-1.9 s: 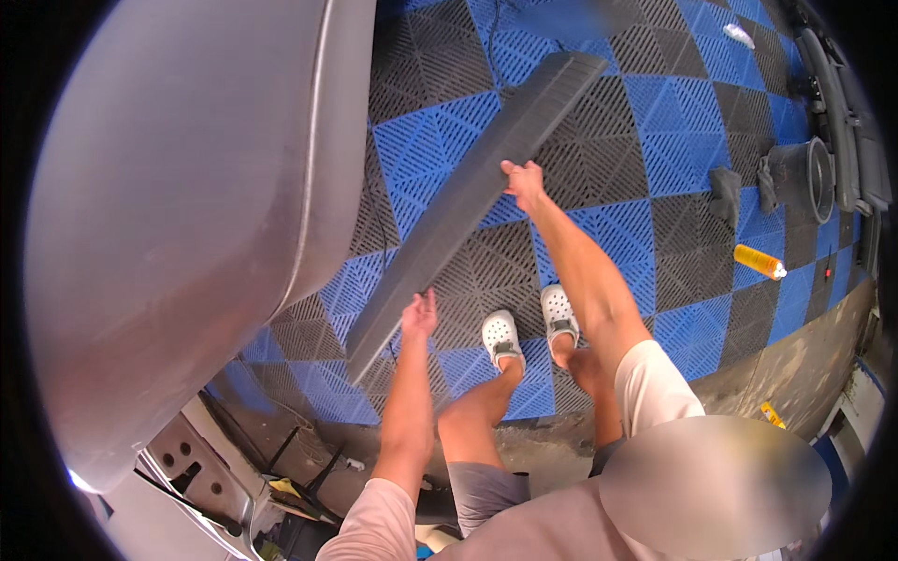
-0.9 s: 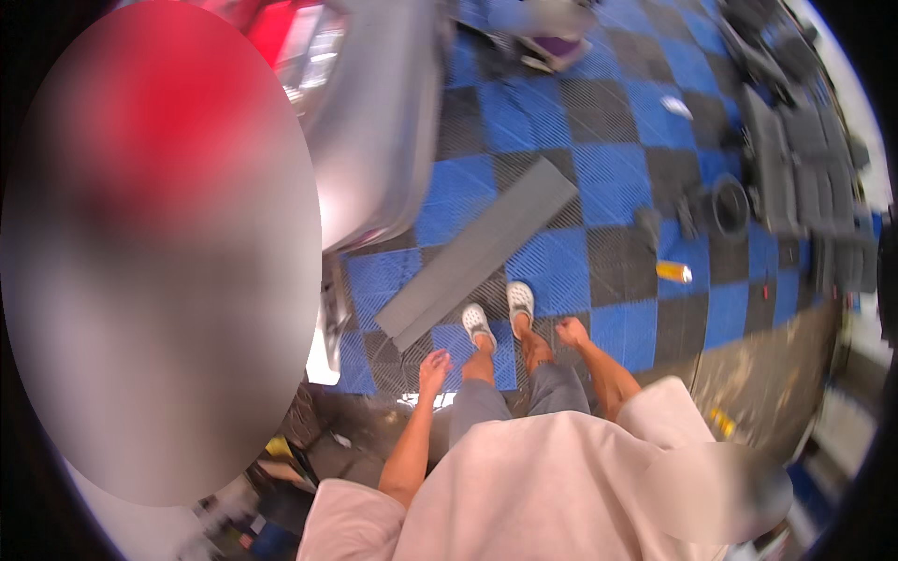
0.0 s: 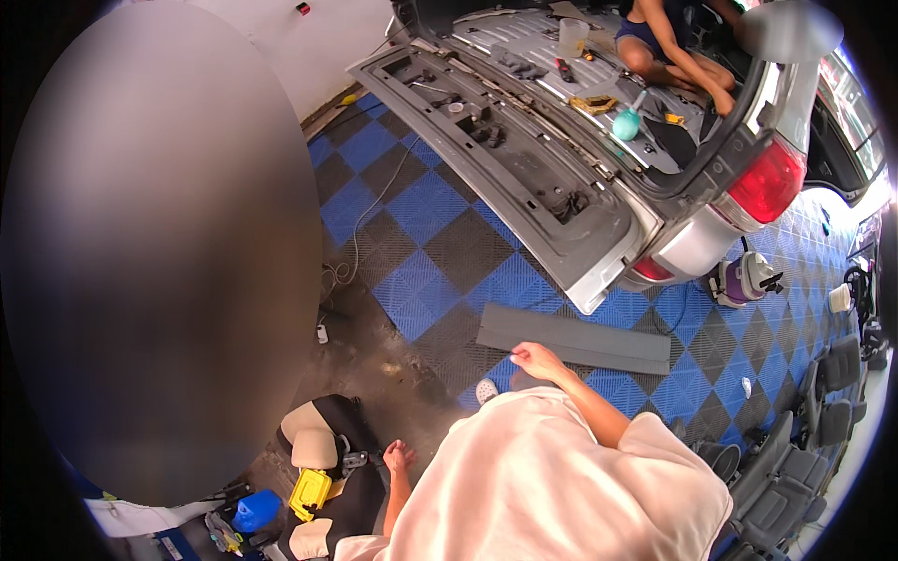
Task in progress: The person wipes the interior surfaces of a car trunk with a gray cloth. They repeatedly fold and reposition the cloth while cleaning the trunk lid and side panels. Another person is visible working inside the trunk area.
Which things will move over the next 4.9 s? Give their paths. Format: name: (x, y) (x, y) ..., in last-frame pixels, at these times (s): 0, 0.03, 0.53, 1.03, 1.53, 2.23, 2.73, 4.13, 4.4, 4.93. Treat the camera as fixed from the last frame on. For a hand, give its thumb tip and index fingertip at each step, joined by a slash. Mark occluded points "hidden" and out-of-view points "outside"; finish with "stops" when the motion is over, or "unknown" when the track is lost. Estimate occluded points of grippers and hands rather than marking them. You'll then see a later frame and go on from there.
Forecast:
gray microfiber cloth: (518, 63) (518, 63) (518, 63) (518, 63) (518, 63) (518, 63) (518, 63) (444, 31) (408, 25) (402, 45)
small round clear cup: (456, 107) (456, 107) (456, 107) (456, 107) (461, 116) (472, 58) (478, 43) (478, 43) (478, 43) hidden
thin metal wrench: (432, 88) (432, 88) (432, 88) (432, 88) (432, 88) (435, 81) (446, 29) (456, 24) (456, 24) hidden
left hand: (401, 437)/(403, 439) (394, 437)/(397, 439) (375, 388)/(381, 395) (350, 125)/(349, 128) (432, 101)/(436, 95) (419, 92)/(425, 90) (436, 41)/(436, 40) (438, 46)/(440, 40) (401, 31)/(403, 31) (398, 35)/(402, 31)
right hand: (518, 359)/(521, 353) (502, 356)/(505, 349) (450, 213)/(455, 210) (444, 112)/(451, 112) (456, 125)/(467, 118) (472, 67)/(481, 63) (474, 61)/(483, 60) (446, 19)/(452, 16) (409, 30)/(424, 22) (435, 39)/(444, 31)

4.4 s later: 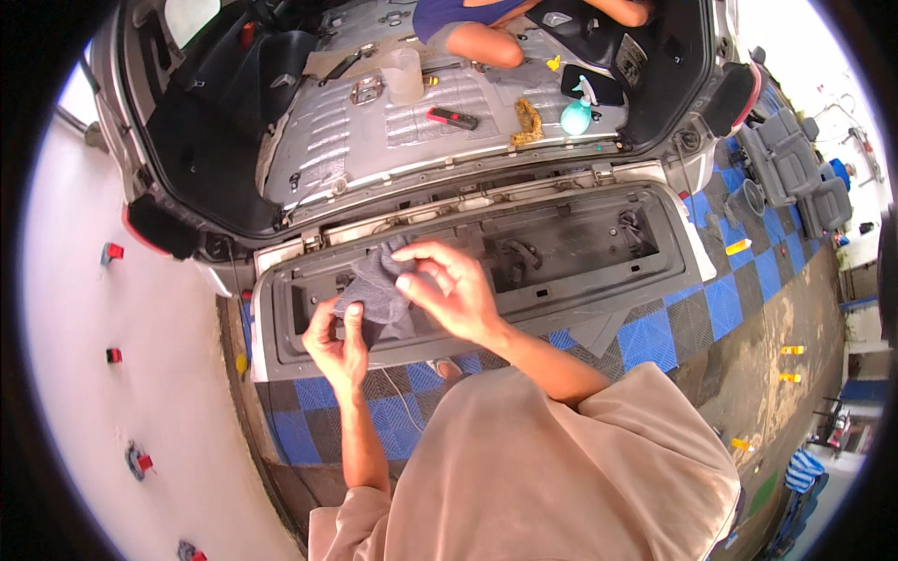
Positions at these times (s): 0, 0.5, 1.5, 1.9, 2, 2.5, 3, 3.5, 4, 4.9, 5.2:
gray microfiber cloth: (376, 285) (501, 334) (617, 117) (596, 270) (590, 288) (560, 321) (560, 319) (577, 354) (668, 231) (740, 71) (745, 232)
left hand: (358, 302)/(352, 296) (468, 331)/(441, 316) (387, 114)/(404, 80) (470, 298)/(450, 283) (473, 365)/(453, 344) (432, 376)/(422, 360) (397, 363)/(395, 349) (398, 364)/(387, 348) (555, 268)/(532, 241) outside (633, 340)/(625, 309)
right hand: (398, 292)/(395, 255) (537, 272)/(538, 246) (773, 122)/(707, 88) (660, 240)/(658, 265) (648, 343)/(632, 347) (594, 398)/(591, 397) (603, 390)/(596, 390) (660, 340)/(665, 355) (745, 170)/(727, 166) unknown

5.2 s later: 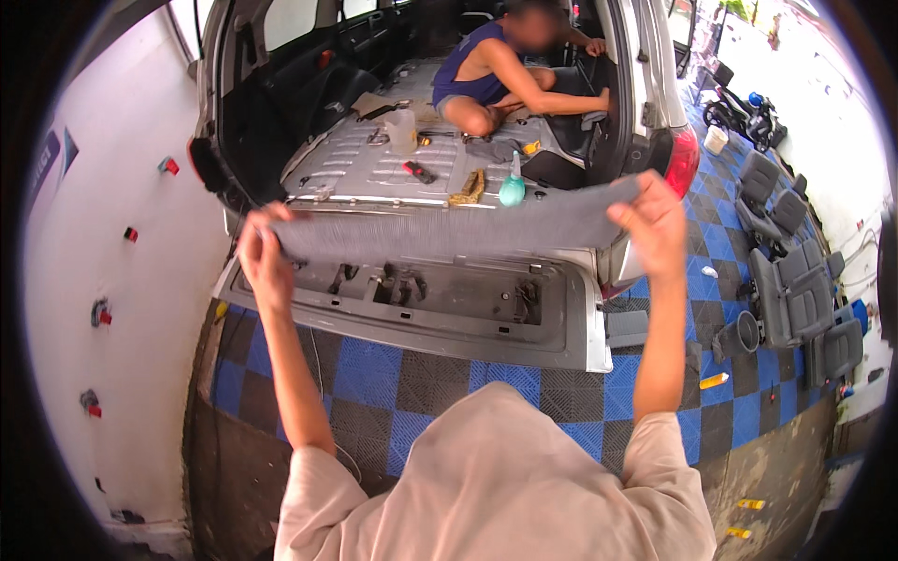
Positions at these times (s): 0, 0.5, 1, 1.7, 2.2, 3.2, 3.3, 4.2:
gray microfiber cloth: (456, 231) (451, 309) (421, 311) (377, 284) (400, 270) (382, 280) (381, 284) (350, 301)
left hand: (268, 229)/(281, 221) (454, 330)/(448, 327) (430, 346)/(417, 326) (352, 297)/(356, 304) (373, 277)/(377, 285) (355, 270)/(361, 282) (350, 271)/(357, 282) (303, 296)/(313, 299)
right hand: (607, 211)/(619, 194) (459, 334)/(466, 325) (437, 380)/(438, 341) (406, 290)/(399, 275) (418, 279)/(415, 265) (402, 300)/(405, 283) (403, 303)/(405, 286) (382, 326)/(391, 313)

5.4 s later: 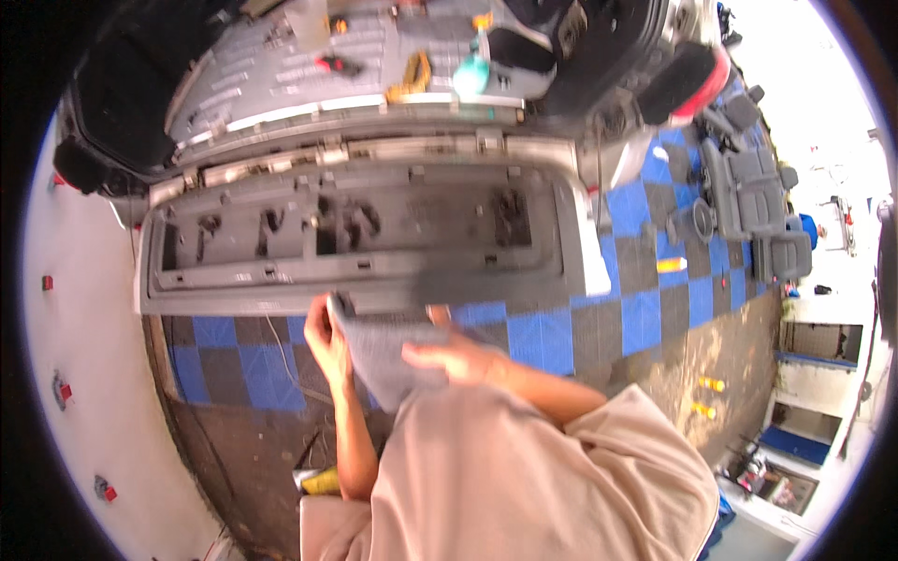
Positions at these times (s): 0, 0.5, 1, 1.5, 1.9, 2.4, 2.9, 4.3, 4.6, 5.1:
gray microfiber cloth: (393, 353) (600, 289) (510, 273) (429, 277) (539, 262) (337, 278) (494, 269) (320, 283) (199, 292) (250, 288)
left hand: (335, 302)/(341, 301) (316, 310)/(316, 315) (280, 312)/(299, 295) (277, 308)/(297, 301) (281, 306)/(301, 300) (285, 303)/(305, 301) (289, 303)/(311, 293) (373, 425)/(387, 427) (303, 414)/(315, 413) (332, 431)/(341, 434)
right hand: (413, 351)/(389, 348) (594, 313)/(595, 295) (507, 329)/(495, 295) (438, 324)/(413, 298) (559, 308)/(525, 291) (350, 309)/(315, 302) (526, 306)/(487, 295) (348, 311)/(310, 304) (206, 314)/(185, 307) (273, 315)/(242, 305)

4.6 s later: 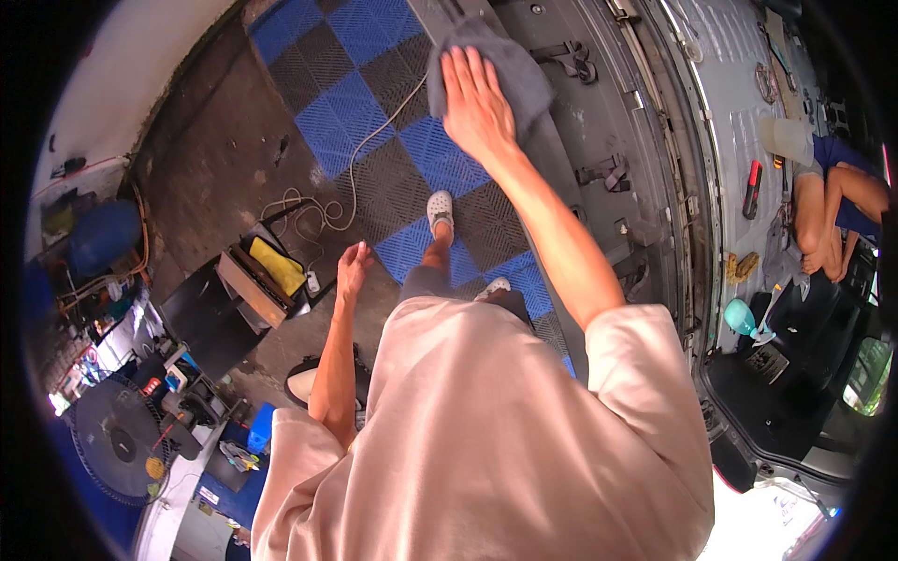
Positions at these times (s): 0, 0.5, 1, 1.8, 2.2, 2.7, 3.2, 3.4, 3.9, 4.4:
gray microfiber cloth: (488, 77) (534, 175) (529, 157) (450, 20) outside outside outside outside outside (486, 9)
left hand: (362, 243)/(364, 243) (356, 272)/(353, 272) (334, 247)/(335, 252) (293, 147)/(296, 157) (310, 48)/(312, 56) (305, 10)/(301, 19) outside outside stops
right hand: (455, 97)/(450, 56) (509, 216)/(508, 172) (501, 208)/(497, 148) (406, 47)/(417, 0) (390, 2)/outside outside outside outside outside outside

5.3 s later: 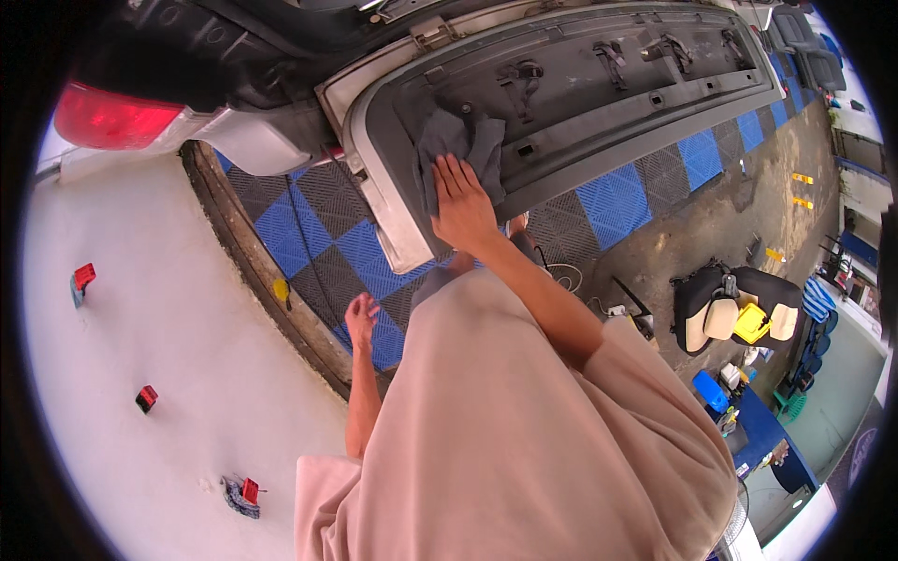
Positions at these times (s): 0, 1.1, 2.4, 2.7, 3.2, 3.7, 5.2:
gray microfiber cloth: (462, 154) (560, 138) (628, 124) (513, 165) (538, 156) (688, 91) (727, 84)
left hand: (362, 293)/(368, 293) (449, 247)/(403, 224) (432, 256)/(393, 230) (440, 216)/(427, 188) (541, 191)/(544, 151) (702, 111)/(700, 87) (734, 106)/(731, 81)
right hand: (435, 208)/(438, 166) (566, 186)/(550, 144) (591, 163)/(601, 125) (473, 231)/(474, 181) (646, 246)/(646, 245) (629, 302)/(623, 304) (662, 274)/(653, 275)

